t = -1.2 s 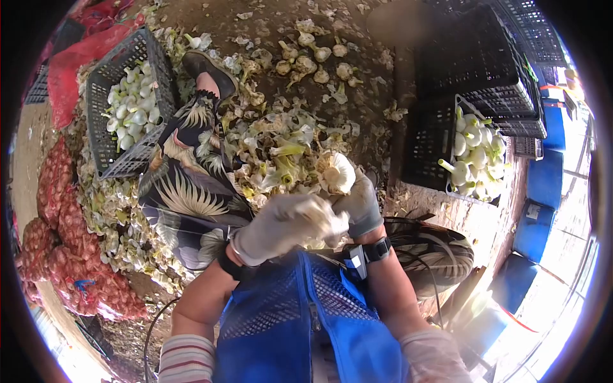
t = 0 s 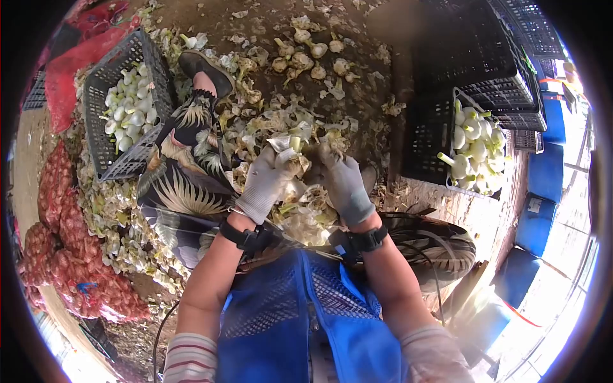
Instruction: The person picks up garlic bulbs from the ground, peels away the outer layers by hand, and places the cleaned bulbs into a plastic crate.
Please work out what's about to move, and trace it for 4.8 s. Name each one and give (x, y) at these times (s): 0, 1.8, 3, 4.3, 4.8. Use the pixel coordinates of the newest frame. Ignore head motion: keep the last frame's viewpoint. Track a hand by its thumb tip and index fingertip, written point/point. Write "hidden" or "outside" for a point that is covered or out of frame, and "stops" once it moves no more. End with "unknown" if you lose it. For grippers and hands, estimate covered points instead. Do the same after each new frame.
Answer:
white garlic bulb with loose skin: (331, 146) (291, 163) hidden hidden hidden
small garlic bulb with green stem: hidden hidden hidden (245, 80) (255, 95)
left hand: (301, 163)/(296, 150) (274, 148)/(276, 138) (329, 241)/(335, 218) (229, 109)/(224, 105) (235, 118)/(231, 124)
right hand: (315, 151)/(303, 153) (283, 177)/(294, 144) (337, 246)/(347, 241) (235, 120)/(220, 96) (250, 95)/(252, 87)

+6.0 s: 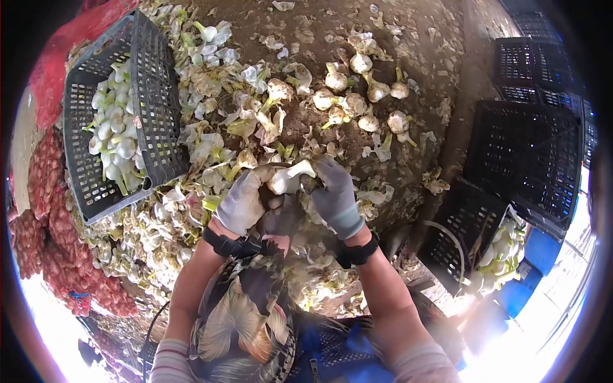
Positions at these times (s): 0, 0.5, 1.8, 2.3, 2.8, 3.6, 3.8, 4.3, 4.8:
small garlic bulb with green stem: (283, 181) (274, 172) (328, 171) (316, 194) (242, 168) hidden hidden hidden hidden
large garlic bulb with green stem: (279, 90) (279, 90) (279, 90) (279, 90) (279, 90) (273, 153) (277, 156) (276, 160) (267, 178)
left hand: (273, 178)/(286, 174) (286, 178)/(269, 150) (261, 176)/(270, 178) (308, 201)/(293, 197) (282, 211)/(282, 204) (276, 158)/(262, 126) (277, 162)/(267, 129) (269, 151)/(271, 131) (237, 158)/(267, 160)
right hand: (318, 184)/(308, 161) (297, 182)/(291, 166) (344, 169)/(333, 166) (324, 182)/(318, 172) (264, 169)/(257, 155) (300, 155)/(293, 137) (301, 146)/(295, 133) (293, 148)/(294, 142) (301, 174)/(286, 160)

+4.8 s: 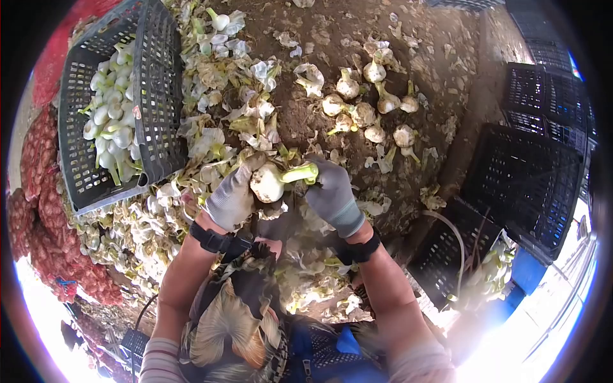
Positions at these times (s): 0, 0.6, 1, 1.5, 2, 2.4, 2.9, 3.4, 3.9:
large garlic bulb with green stem: (268, 182) (298, 194) (328, 179) (305, 192) (325, 187) (331, 180) (375, 189) hidden hidden
left hand: (243, 163)/(273, 165) (265, 168)/(269, 169) (259, 182)/(252, 155) (287, 195)/(295, 176) (287, 213)/(275, 203) (276, 198)/(276, 182) (304, 197)/(302, 165) (258, 178)/(255, 165) (294, 177)/(292, 161)
right hand: (307, 184)/(293, 168) (315, 191)/(314, 178) (346, 180)/(344, 178) (326, 188)/(323, 181) (343, 189)/(342, 175) (341, 179)/(334, 173) (393, 190)/(398, 180) (501, 249)/(504, 251) (413, 147)/(420, 140)

